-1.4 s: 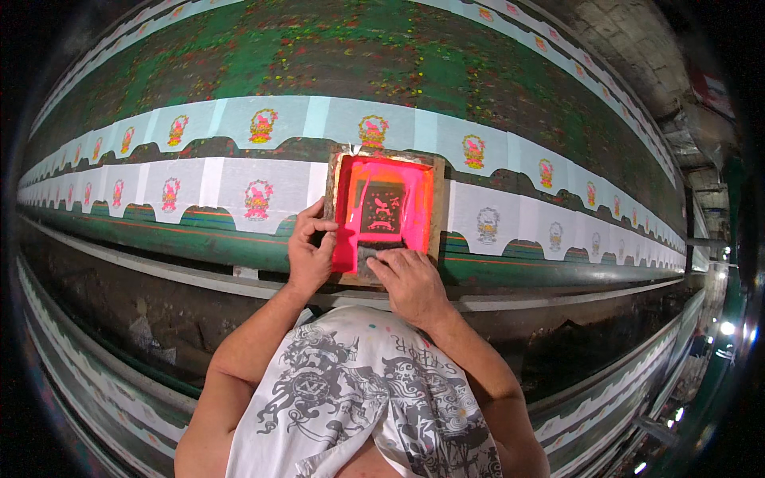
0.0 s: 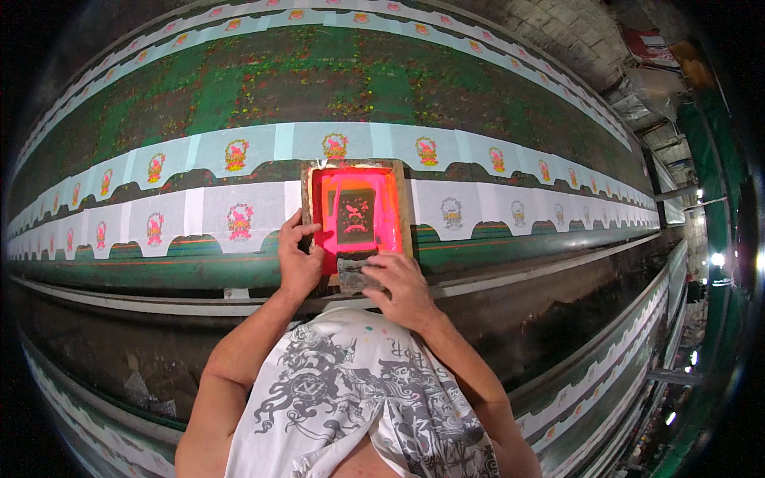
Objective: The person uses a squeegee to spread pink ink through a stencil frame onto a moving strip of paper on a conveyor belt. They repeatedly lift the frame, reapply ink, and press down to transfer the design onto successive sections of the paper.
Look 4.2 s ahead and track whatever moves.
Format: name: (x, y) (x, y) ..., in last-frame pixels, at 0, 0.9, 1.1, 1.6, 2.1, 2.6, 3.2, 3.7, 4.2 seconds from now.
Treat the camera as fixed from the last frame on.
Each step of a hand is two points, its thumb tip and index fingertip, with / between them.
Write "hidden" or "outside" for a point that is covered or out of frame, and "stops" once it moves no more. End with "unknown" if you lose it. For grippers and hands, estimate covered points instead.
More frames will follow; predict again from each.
wooden stencil frame with pink ink: (356, 221) (446, 218) (448, 219) (438, 219) (443, 218) (446, 216) (448, 217) (445, 219) (464, 214)
small gray squeegee: (356, 275) (454, 264) (455, 262) (452, 259) (454, 188) (454, 253) (448, 213) (465, 266) (464, 265)
left hand: (317, 246)/(317, 227) (404, 239)/(406, 226) (405, 237)/(405, 227) (408, 235)/(406, 229) (408, 241)/(408, 233) (408, 234)/(408, 220) (409, 232)/(406, 217) (412, 240)/(414, 220) (428, 239)/(436, 225)
right hand: (373, 287)/(370, 266) (484, 267)/(487, 251) (484, 269)/(487, 253) (462, 272)/(453, 258) (465, 194)/(453, 184) (465, 261)/(455, 249) (461, 225)/(449, 210) (481, 272)/(478, 253) (674, 277)/(695, 224)

